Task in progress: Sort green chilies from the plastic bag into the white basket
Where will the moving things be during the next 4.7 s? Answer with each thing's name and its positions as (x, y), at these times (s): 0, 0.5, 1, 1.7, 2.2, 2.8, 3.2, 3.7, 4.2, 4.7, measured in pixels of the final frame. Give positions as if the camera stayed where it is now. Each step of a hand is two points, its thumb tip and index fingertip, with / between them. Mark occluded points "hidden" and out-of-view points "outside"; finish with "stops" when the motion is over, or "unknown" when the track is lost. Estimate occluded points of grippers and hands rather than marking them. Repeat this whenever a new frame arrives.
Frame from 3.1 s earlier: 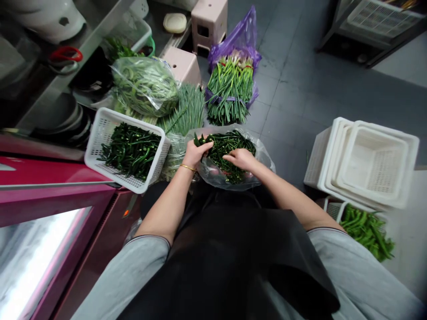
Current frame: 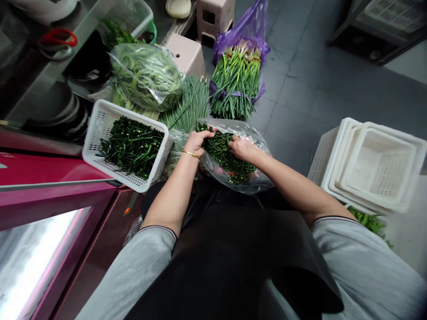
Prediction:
handful of green chilies: (203, 132) (206, 143) (128, 131) hidden hidden hidden hidden hidden hidden hidden
handful of green chilies: hidden hidden hidden (219, 149) (227, 157) (208, 163) (227, 157) (209, 177) (218, 156) (219, 163)
left hand: (214, 134)/(214, 131) (215, 146)/(215, 144) (147, 134)/(130, 116) (225, 155)/(224, 155) (242, 158)/(237, 161) (216, 153)/(215, 156) (237, 160)/(232, 163) (221, 171)/(221, 177) (230, 145)/(222, 148) (231, 152)/(227, 156)
right hand: (230, 149)/(230, 148) (246, 141)/(240, 132) (226, 147)/(228, 147) (237, 161)/(244, 163) (234, 161)/(238, 169) (240, 154)/(240, 154) (241, 154)/(239, 156) (230, 158)/(234, 154) (241, 158)/(241, 155) (234, 160)/(236, 160)

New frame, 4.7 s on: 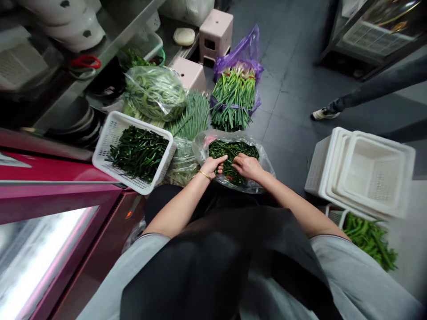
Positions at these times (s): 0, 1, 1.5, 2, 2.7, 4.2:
handful of green chilies: (218, 166) (221, 165) (218, 164) (216, 160) (214, 145) (228, 151)
left hand: (230, 156)/(225, 160) (236, 162)/(230, 164) (227, 156)/(223, 159) (227, 155)/(222, 156) (225, 145)/(221, 147) (240, 157)/(231, 157)
right hand: (232, 164)/(234, 164) (232, 156)/(232, 160) (233, 148)/(235, 149) (233, 141)/(232, 141) (237, 153)/(237, 152) (236, 146)/(235, 148)

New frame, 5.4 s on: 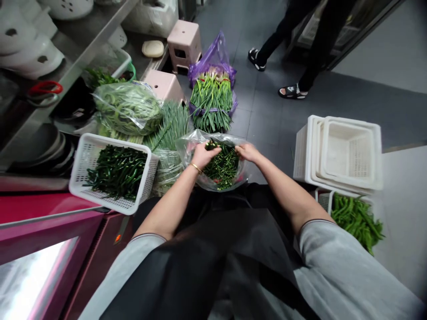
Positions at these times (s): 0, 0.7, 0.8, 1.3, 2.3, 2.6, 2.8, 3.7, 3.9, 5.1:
handful of green chilies: (210, 147) (216, 154) (217, 157) (205, 164) (205, 168) (198, 165) (200, 165) (206, 165) (202, 162) (102, 152)
left hand: (220, 149)/(215, 147) (225, 159)/(220, 158) (223, 163)/(218, 162) (214, 157)/(210, 158) (210, 157)/(208, 158) (200, 155)/(200, 157) (202, 158)/(203, 157) (216, 157)/(211, 158) (216, 159)/(212, 157) (118, 153)/(104, 152)
right hand: (234, 148)/(234, 154) (227, 152)/(226, 154) (224, 156)/(223, 158) (223, 146)/(225, 145) (213, 169)/(219, 172) (222, 157)/(225, 159) (222, 147)/(226, 150) (214, 164)/(218, 163) (214, 158)/(218, 164) (229, 157)/(233, 157)

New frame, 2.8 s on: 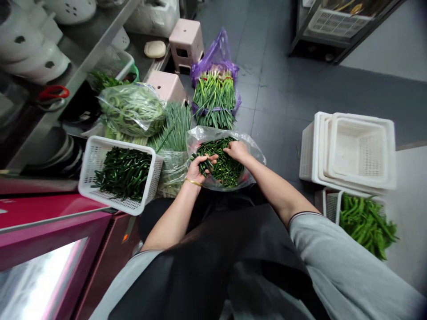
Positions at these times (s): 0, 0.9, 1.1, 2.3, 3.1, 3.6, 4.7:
handful of green chilies: (205, 165) (210, 166) (206, 162) (109, 153) hidden hidden hidden
left hand: (207, 158)/(208, 157) (220, 157)/(216, 158) (221, 159)/(217, 157) (124, 154)/(111, 153) (191, 132)/(194, 130) (205, 169)/(209, 156) (218, 145)/(219, 149)
right hand: (227, 147)/(230, 149) (219, 164)/(223, 163) (219, 158)/(223, 164) (234, 157)/(238, 157) (216, 166)/(211, 161) (220, 161)/(218, 157) (222, 144)/(223, 145)

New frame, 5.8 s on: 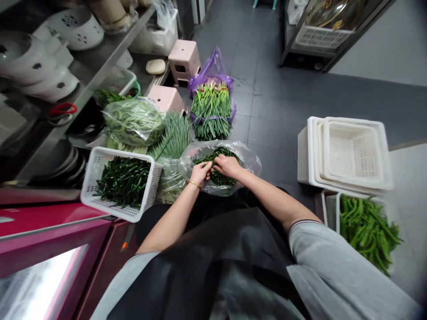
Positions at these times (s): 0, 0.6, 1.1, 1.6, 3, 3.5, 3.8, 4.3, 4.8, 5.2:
left hand: (215, 162)/(213, 166) (203, 160)/(201, 165) (210, 159)/(209, 163) (204, 156)/(200, 164) (206, 158)/(207, 166) (219, 169)/(214, 172) (208, 162)/(204, 166) (209, 166)/(208, 165) (215, 163)/(212, 168) (216, 164)/(211, 166)
right hand: (214, 165)/(215, 162) (217, 161)/(221, 159) (217, 172)/(221, 176) (227, 160)/(235, 162) (221, 157)/(225, 157) (216, 184)/(221, 189) (225, 164)/(225, 160) (224, 161)/(225, 159) (213, 172)/(216, 180) (218, 179)/(221, 175)

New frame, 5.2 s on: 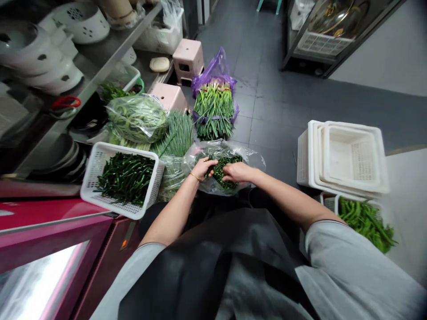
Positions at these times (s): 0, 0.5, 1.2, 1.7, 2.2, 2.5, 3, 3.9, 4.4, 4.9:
handful of green chilies: (209, 165) (198, 148) (207, 164) (198, 158) (206, 161) (202, 160) (199, 162) (127, 161) hidden hidden
left hand: (221, 163)/(216, 165) (207, 149)/(202, 151) (217, 160)/(213, 162) (209, 157)/(206, 157) (219, 157)/(217, 157) (209, 154)/(207, 154) (210, 160)/(209, 159) (137, 147)/(133, 150) (133, 144)/(132, 141) (226, 158)/(225, 164)
right hand: (222, 178)/(225, 175) (218, 148)/(217, 149) (217, 169)/(220, 166) (223, 164)/(224, 164) (224, 162)/(225, 162) (223, 161)/(222, 163) (220, 158)/(222, 157) (215, 151)/(224, 162) (227, 152)/(230, 151) (225, 171)/(228, 174)

